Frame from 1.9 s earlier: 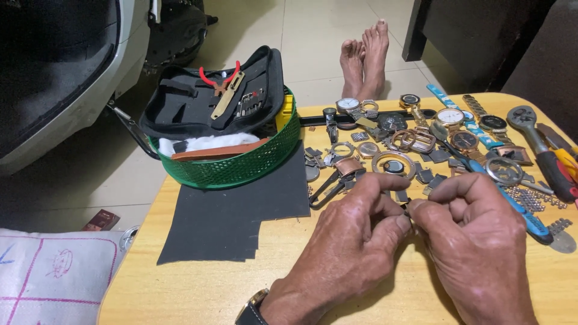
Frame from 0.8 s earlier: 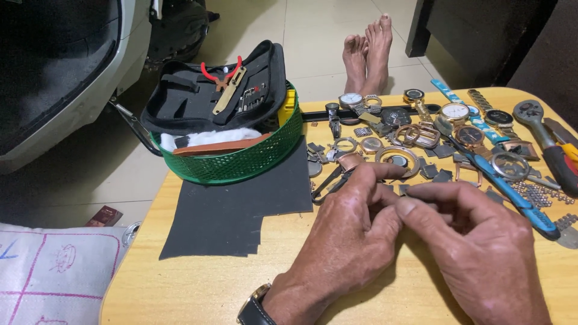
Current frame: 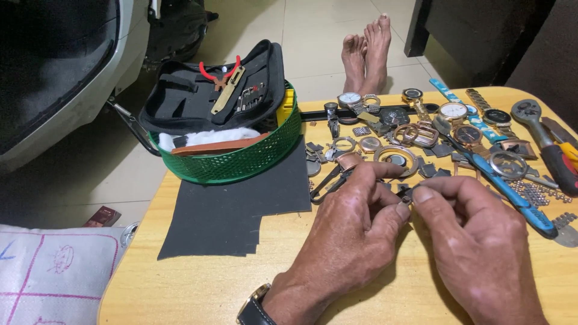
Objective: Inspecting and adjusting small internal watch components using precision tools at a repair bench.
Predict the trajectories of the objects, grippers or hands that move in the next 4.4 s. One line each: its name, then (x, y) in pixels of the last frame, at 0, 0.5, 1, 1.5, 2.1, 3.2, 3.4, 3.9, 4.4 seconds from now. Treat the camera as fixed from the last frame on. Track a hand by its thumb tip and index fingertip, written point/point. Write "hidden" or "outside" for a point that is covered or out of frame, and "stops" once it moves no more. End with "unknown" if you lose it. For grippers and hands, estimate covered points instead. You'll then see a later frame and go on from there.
small dark sandpaper piece: (407, 192) (422, 187) (405, 190) (402, 190) stops
right hand: (426, 202)/(426, 201) (434, 198)/(428, 200) (417, 216)/(421, 205) (417, 217)/(415, 196) (416, 215)/(411, 200) (421, 214)/(412, 199) (420, 213)/(411, 201) stops

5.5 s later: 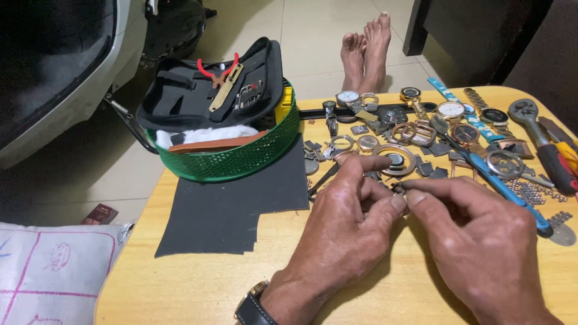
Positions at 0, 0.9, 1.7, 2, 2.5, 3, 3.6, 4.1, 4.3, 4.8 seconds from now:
rose-gold watch case: (398, 192) (397, 190) (392, 191) (394, 190) (390, 189) (375, 177) (362, 170) (365, 173) (365, 172) (376, 168)
small dark sandpaper piece: (399, 187) (398, 185) (392, 186) (394, 185) (384, 178) (374, 172) (362, 165) (365, 168) (366, 167) (386, 152)
left hand: (395, 204)/(390, 163) (397, 199)/(389, 164) (392, 202)/(387, 169) (398, 201)/(388, 164) (398, 196)/(385, 166) (383, 188)/(373, 158) (367, 185)/(362, 158) (372, 184)/(358, 152) (374, 183)/(357, 152) (379, 188)/(365, 151)
right hand: (423, 206)/(420, 192) (414, 203)/(409, 191) (409, 201)/(401, 186) (412, 197)/(405, 188) (409, 197)/(402, 186) (390, 183)/(383, 174) (376, 170)/(366, 166) (380, 175)/(371, 169) (382, 175)/(375, 168) (398, 159)/(388, 159)

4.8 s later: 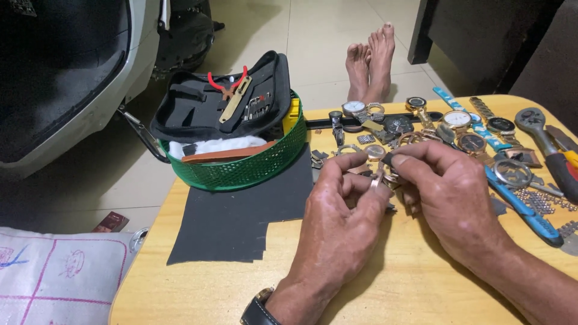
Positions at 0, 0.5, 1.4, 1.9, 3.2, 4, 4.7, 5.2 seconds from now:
rose-gold watch case: (378, 175) (373, 179) (387, 170) (385, 163) (335, 143) (379, 155) (382, 164) (385, 164)
small dark sandpaper piece: (388, 159) (379, 167) (384, 159) (383, 152) hidden (391, 146) (386, 160) (390, 160)
left hand: (382, 195)/(368, 158) (374, 195)/(367, 150) (377, 179)/(379, 135) (380, 176)/(382, 130) (340, 138)/(338, 145) (381, 165)/(391, 173) (385, 177)/(379, 197) (384, 174)/(382, 192)
right hand: (401, 166)/(391, 166) (389, 176)/(388, 174) (396, 165)/(390, 154) (395, 157)/(381, 159) (392, 166)/(382, 178) (407, 149)/(393, 145) (400, 161)/(391, 152) (401, 157)/(395, 151)

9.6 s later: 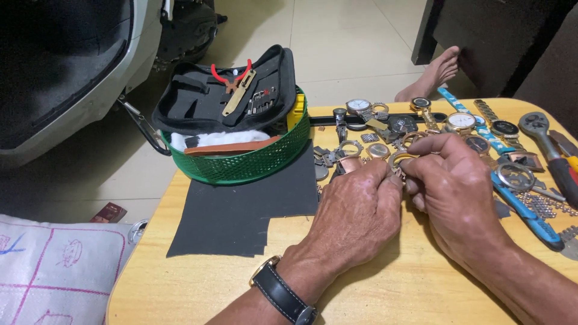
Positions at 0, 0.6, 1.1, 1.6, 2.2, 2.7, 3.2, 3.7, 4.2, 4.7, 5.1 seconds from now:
rose-gold watch case: (397, 172) (397, 171) (397, 171) (389, 175) (387, 179) (396, 181) (398, 178) (397, 173) stops
left hand: (390, 180)/(388, 201) (391, 178)/(389, 200) (394, 180)/(388, 204) (390, 182)/(393, 193) (395, 188)/(398, 190) (409, 192)/(402, 201) (397, 191)/(406, 192) (397, 187)/(404, 197) stops

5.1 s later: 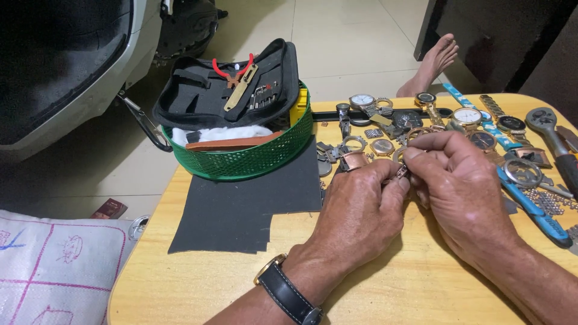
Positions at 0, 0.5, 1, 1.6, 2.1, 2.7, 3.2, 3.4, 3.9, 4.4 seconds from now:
small dark sandpaper piece: (404, 159) (403, 165) (403, 171) (402, 167) stops
right hand: (413, 158)/(410, 146) (413, 165)/(405, 153) (413, 169)/(407, 160) (413, 164)/(407, 155) (411, 165)/(404, 156) (410, 163)/(406, 155) (409, 170)/(403, 164) (409, 167)/(403, 162) (409, 164)/(404, 155) (409, 166)/(402, 161)

